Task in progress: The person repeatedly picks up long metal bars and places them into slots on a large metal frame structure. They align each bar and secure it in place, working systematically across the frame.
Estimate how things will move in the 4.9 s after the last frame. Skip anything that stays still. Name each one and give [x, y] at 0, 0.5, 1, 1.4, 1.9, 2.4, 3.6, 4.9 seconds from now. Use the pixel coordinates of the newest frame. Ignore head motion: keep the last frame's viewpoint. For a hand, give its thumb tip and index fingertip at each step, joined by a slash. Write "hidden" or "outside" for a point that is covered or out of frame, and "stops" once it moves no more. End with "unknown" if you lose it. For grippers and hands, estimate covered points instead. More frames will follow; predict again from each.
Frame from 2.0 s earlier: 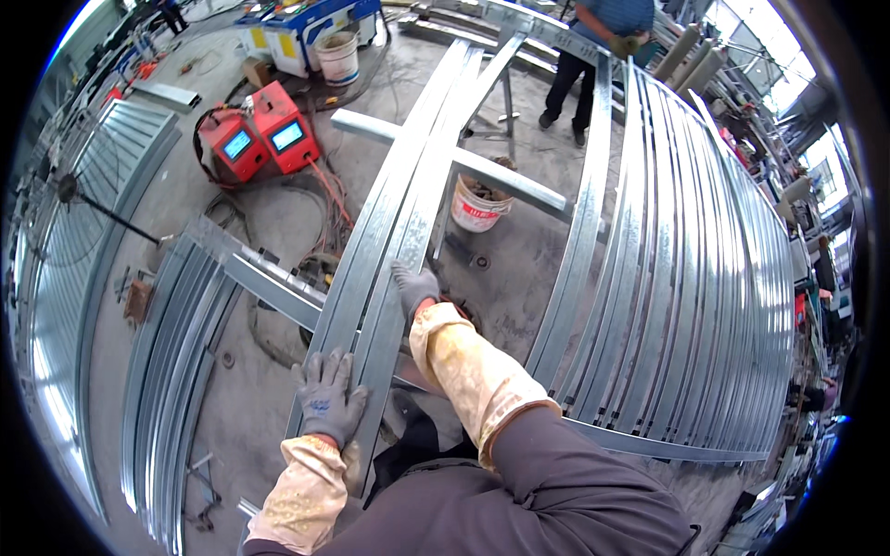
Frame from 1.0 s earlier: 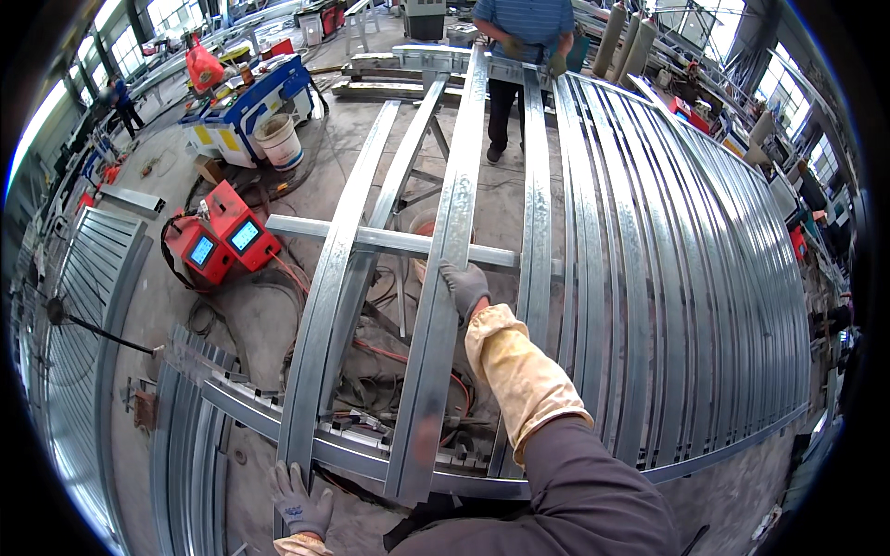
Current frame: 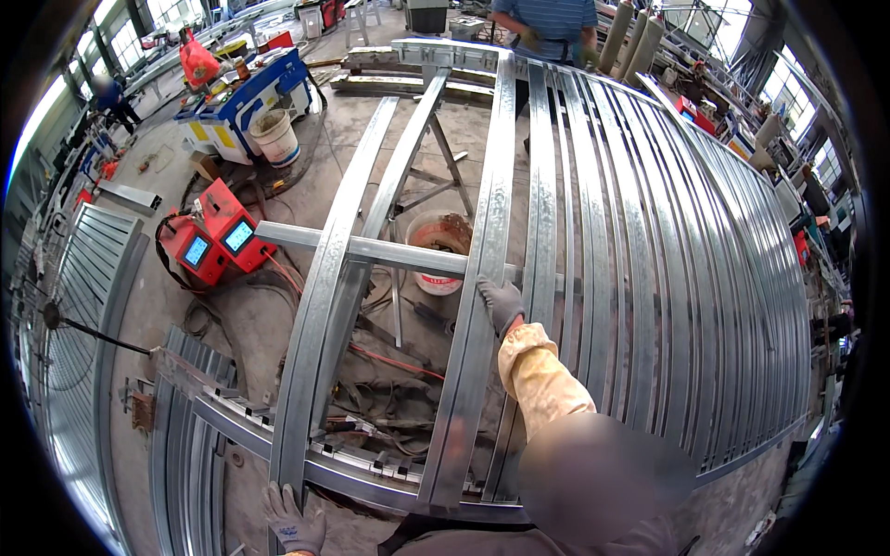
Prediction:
wide galvanized metal bar: [487, 250] [478, 258] [477, 291] [474, 273] stops
wide galvanized metal bar: [328, 259] [328, 259] [328, 259] [328, 259] [336, 283] [387, 259] [420, 261] [410, 297]
left hand: [320, 511]/[285, 486] [322, 517]/[287, 489] [317, 514]/[286, 484] [320, 521]/[291, 491] outside/[281, 531] [354, 492]/[307, 453] [400, 457]/[357, 421] [317, 449]/[306, 428]
right hand: [480, 278]/[481, 280] [470, 282]/[469, 283] [471, 275]/[492, 262] [305, 373]/[306, 369] [307, 386]/[308, 383] [373, 287]/[373, 283] [412, 286]/[410, 274] [378, 370]/[392, 367]

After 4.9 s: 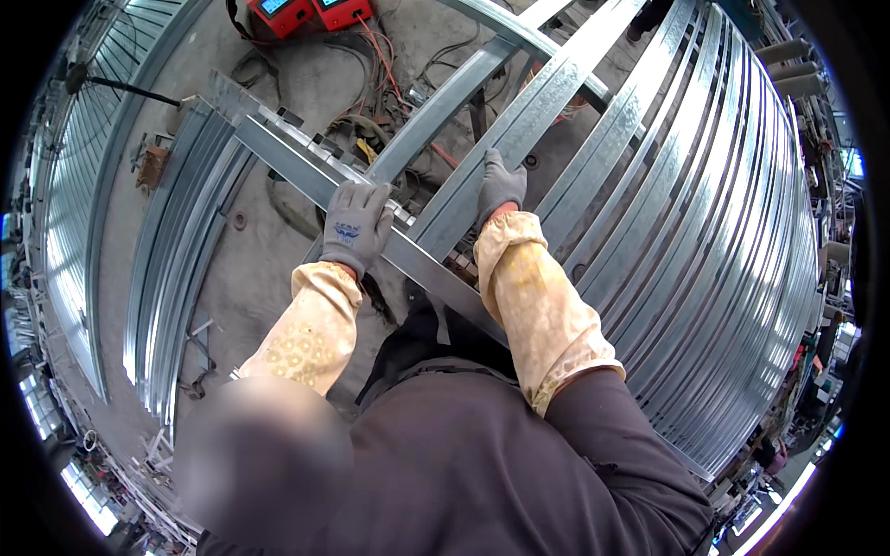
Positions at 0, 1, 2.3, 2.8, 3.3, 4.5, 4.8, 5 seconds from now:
wide galvanized metal bar: [542, 101] [570, 70] [570, 70] [570, 70] hidden hidden hidden hidden
left hand: [387, 208]/[385, 179] [420, 254]/[417, 216] [575, 394]/[597, 372] [597, 412]/[623, 400] [593, 385]/[620, 376] [669, 494]/[679, 494] [671, 502]/[678, 500] [688, 499]/[695, 497]
right hand: [491, 149]/[500, 155] [529, 339]/[535, 321] [552, 462]/[551, 459] [537, 461]/[535, 457] [515, 494]/[520, 490] [556, 516]/[548, 513] [598, 526]/[592, 526] [637, 533]/[634, 533]

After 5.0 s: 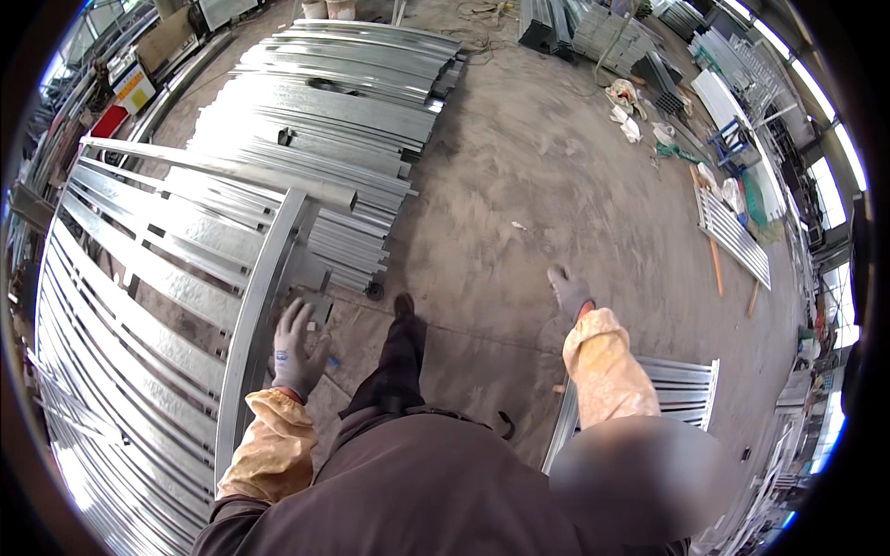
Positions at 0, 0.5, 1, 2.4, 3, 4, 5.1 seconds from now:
bunch of narrow metal tubes: hidden hidden hidden [305, 149] [351, 151] [401, 233] [263, 549]
left hand: [324, 342]/[309, 307] [305, 196]/[283, 178] [307, 206]/[277, 202] [317, 203]/[294, 197] [451, 218]/[453, 235] [528, 391]/[490, 410] outside
right hand: [544, 280]/[549, 275] [479, 208]/[484, 210] [407, 170]/[417, 165] [392, 184]/[395, 188] [501, 233]/[510, 249] [380, 189]/[373, 214] [179, 470]/[188, 494]

